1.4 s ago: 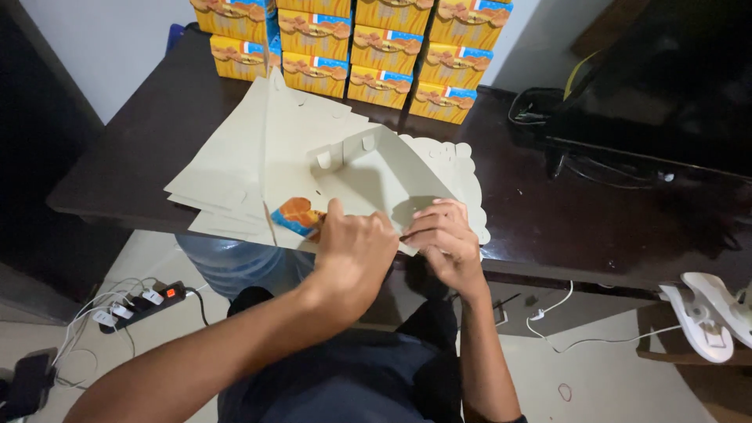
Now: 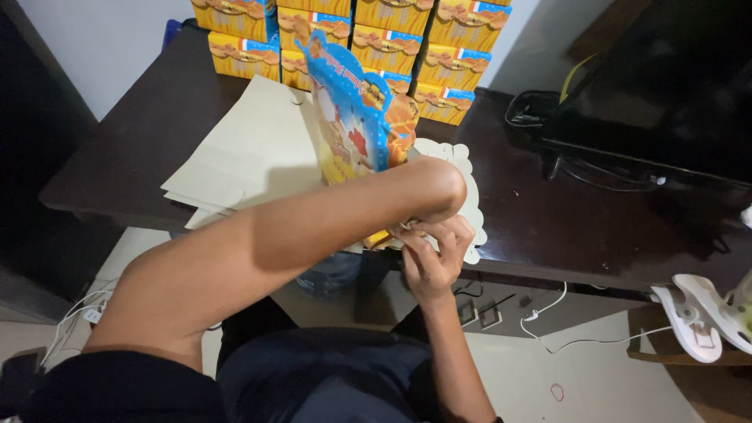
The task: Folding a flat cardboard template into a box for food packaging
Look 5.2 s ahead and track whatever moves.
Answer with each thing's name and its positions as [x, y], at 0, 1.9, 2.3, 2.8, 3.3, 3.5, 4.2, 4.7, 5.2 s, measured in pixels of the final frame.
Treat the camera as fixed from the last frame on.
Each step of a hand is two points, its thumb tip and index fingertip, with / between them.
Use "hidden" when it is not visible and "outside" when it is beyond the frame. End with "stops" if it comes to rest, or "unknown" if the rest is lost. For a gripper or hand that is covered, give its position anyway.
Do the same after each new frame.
yellow and blue cardboard martabak box: [367, 147] [375, 168] [391, 160] [382, 155] [361, 144] [364, 151] [363, 157] [357, 158] [369, 134]
left hand: [442, 214]/[433, 204] [438, 231]/[453, 218] [417, 220]/[421, 199] [393, 189]/[399, 181] [385, 192]/[380, 178] [393, 201]/[389, 191] [405, 216]/[403, 208] [429, 208]/[441, 175] [427, 214]/[466, 204]
right hand: [400, 230]/[400, 232] [416, 237]/[447, 233] [430, 231]/[456, 223] [421, 228]/[452, 206] [408, 204]/[411, 190] [416, 208]/[415, 198] [421, 208]/[419, 196] [411, 204]/[443, 160] [407, 205]/[436, 154]

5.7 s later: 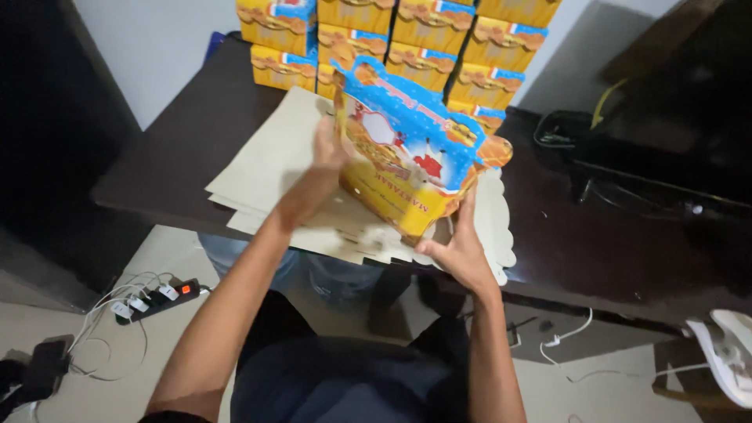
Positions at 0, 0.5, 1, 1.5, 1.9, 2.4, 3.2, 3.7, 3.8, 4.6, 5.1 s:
yellow and blue cardboard martabak box: [405, 159] [416, 159] [426, 168] [432, 187] [431, 183] [433, 180] [430, 176] [436, 181] [436, 178] [421, 197] [413, 195]
left hand: [337, 137]/[341, 126] [381, 192]/[360, 194] [402, 245]/[372, 202] [422, 261]/[400, 227] [392, 257]/[373, 209] [354, 244]/[367, 224] [372, 251]/[362, 219] [424, 183]/[404, 139] [446, 191]/[419, 142] [462, 234]/[455, 206] [452, 231]/[448, 214]
right hand: [407, 243]/[476, 170] [410, 217]/[403, 210] [447, 203]/[457, 187] [477, 197]/[482, 174] [476, 196]/[488, 175] [475, 193]/[486, 169] [470, 197]/[485, 173] [475, 198]/[488, 176] [474, 197]/[487, 174] [457, 211]/[444, 210] [462, 215]/[456, 204]

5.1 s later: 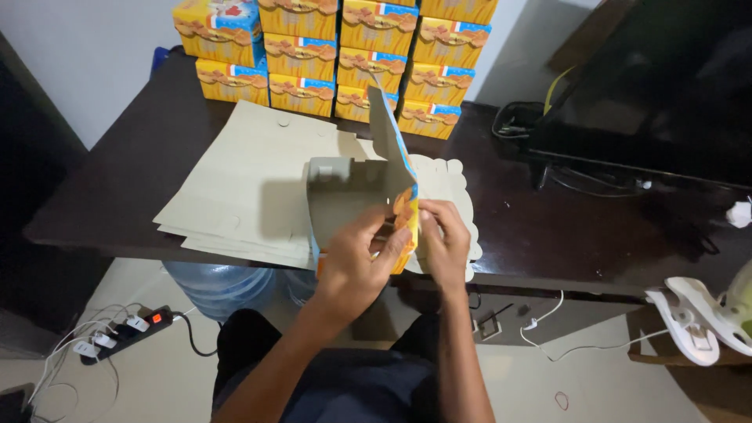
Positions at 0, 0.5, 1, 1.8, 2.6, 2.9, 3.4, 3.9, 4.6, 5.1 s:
yellow and blue cardboard martabak box: [370, 200] [357, 203] [370, 210] [369, 186] [381, 193] [381, 189] [378, 190] [378, 191] [364, 180] [365, 180]
left hand: [409, 232]/[404, 216] [385, 240]/[387, 217] [387, 252]/[398, 222] [421, 206]/[403, 214] [403, 202]/[400, 199] [417, 216]/[416, 209] [426, 220]/[428, 208] [438, 220]/[419, 207] [371, 182]/[364, 173] [356, 184]/[348, 179]
right hand: [422, 214]/[416, 203] [400, 265]/[424, 222] [404, 262]/[426, 218] [428, 239]/[433, 226] [431, 218]/[432, 215] [430, 214]/[438, 213] [432, 214]/[442, 212] [429, 218]/[431, 215] [389, 247]/[411, 198] [394, 247]/[408, 204]

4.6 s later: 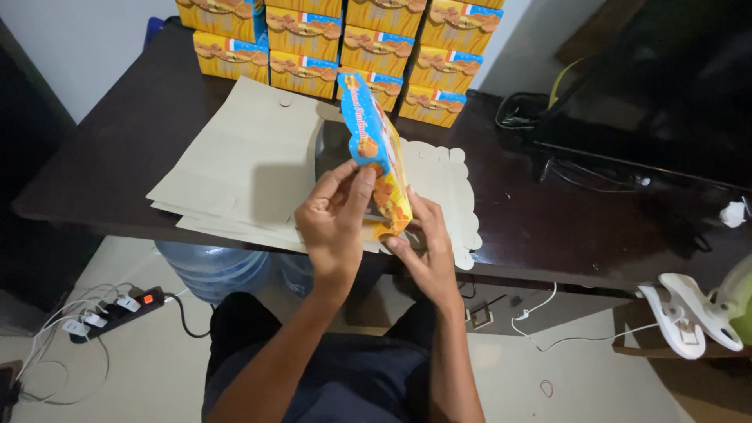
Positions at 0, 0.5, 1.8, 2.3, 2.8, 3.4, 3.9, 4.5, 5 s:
yellow and blue cardboard martabak box: [367, 167] [368, 167] [371, 166] [396, 174] [384, 169] [378, 162] [365, 170] [355, 167] [352, 169]
left hand: [376, 170]/[368, 160] [359, 171]/[351, 166] [352, 177]/[343, 163] [346, 140]/[350, 124] [335, 186]/[285, 147] [319, 185]/[276, 161] [384, 215]/[345, 159] [399, 224]/[378, 167] [445, 182]/[443, 181]
right hand: [389, 237]/[413, 187] [394, 238]/[410, 193] [399, 240]/[402, 207] [430, 205]/[470, 176] [409, 212]/[425, 181] [443, 209]/[435, 213] [425, 228]/[418, 220] [409, 230]/[409, 218] [389, 206]/[400, 203]

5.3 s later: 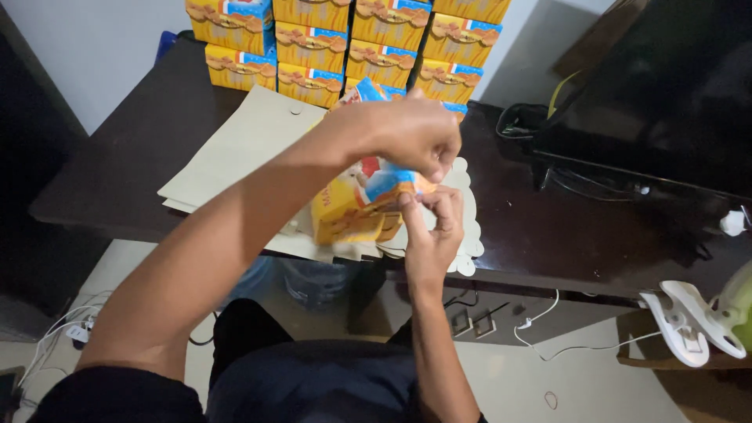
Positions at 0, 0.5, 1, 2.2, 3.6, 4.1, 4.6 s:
yellow and blue cardboard martabak box: [367, 174] [358, 170] [344, 172] [314, 181] [327, 182] [331, 184] [341, 183]
left hand: [440, 184]/[438, 178] [424, 167]/[428, 162] [405, 157]/[397, 159] [391, 165]/[385, 148] [399, 161]/[398, 179] [408, 160]/[415, 176] [412, 160]/[431, 174]
right hand: [404, 195]/[412, 208] [409, 188]/[415, 204] [395, 177]/[396, 189] [396, 180]/[401, 192] [398, 179]/[403, 188] [405, 175]/[410, 190] [416, 176]/[419, 177]

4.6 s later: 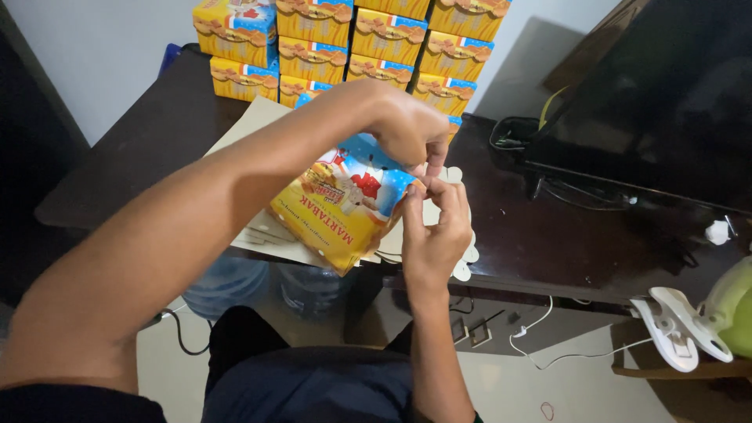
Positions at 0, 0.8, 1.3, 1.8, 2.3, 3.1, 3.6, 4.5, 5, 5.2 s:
yellow and blue cardboard martabak box: [344, 192] [349, 193] [365, 196] [365, 193] [379, 154] [392, 200] [381, 205] [366, 197] [365, 205] [364, 205]
left hand: [412, 170]/[430, 184] [412, 186]/[430, 160] [416, 206]/[447, 181] [436, 189]/[450, 171] [447, 117]/[453, 94] [463, 239]/[447, 246] [450, 248]/[436, 252] [423, 262]/[403, 265] [412, 266]/[414, 265] [414, 273]/[411, 267]
right hand: [417, 185]/[419, 186] [438, 197]/[437, 194] [441, 198]/[448, 197] [447, 202]/[454, 196] [460, 125]/[472, 121] [457, 258]/[466, 266] [441, 265]/[449, 268] [422, 272]/[420, 268] [425, 278]/[422, 271] [421, 281]/[419, 276]

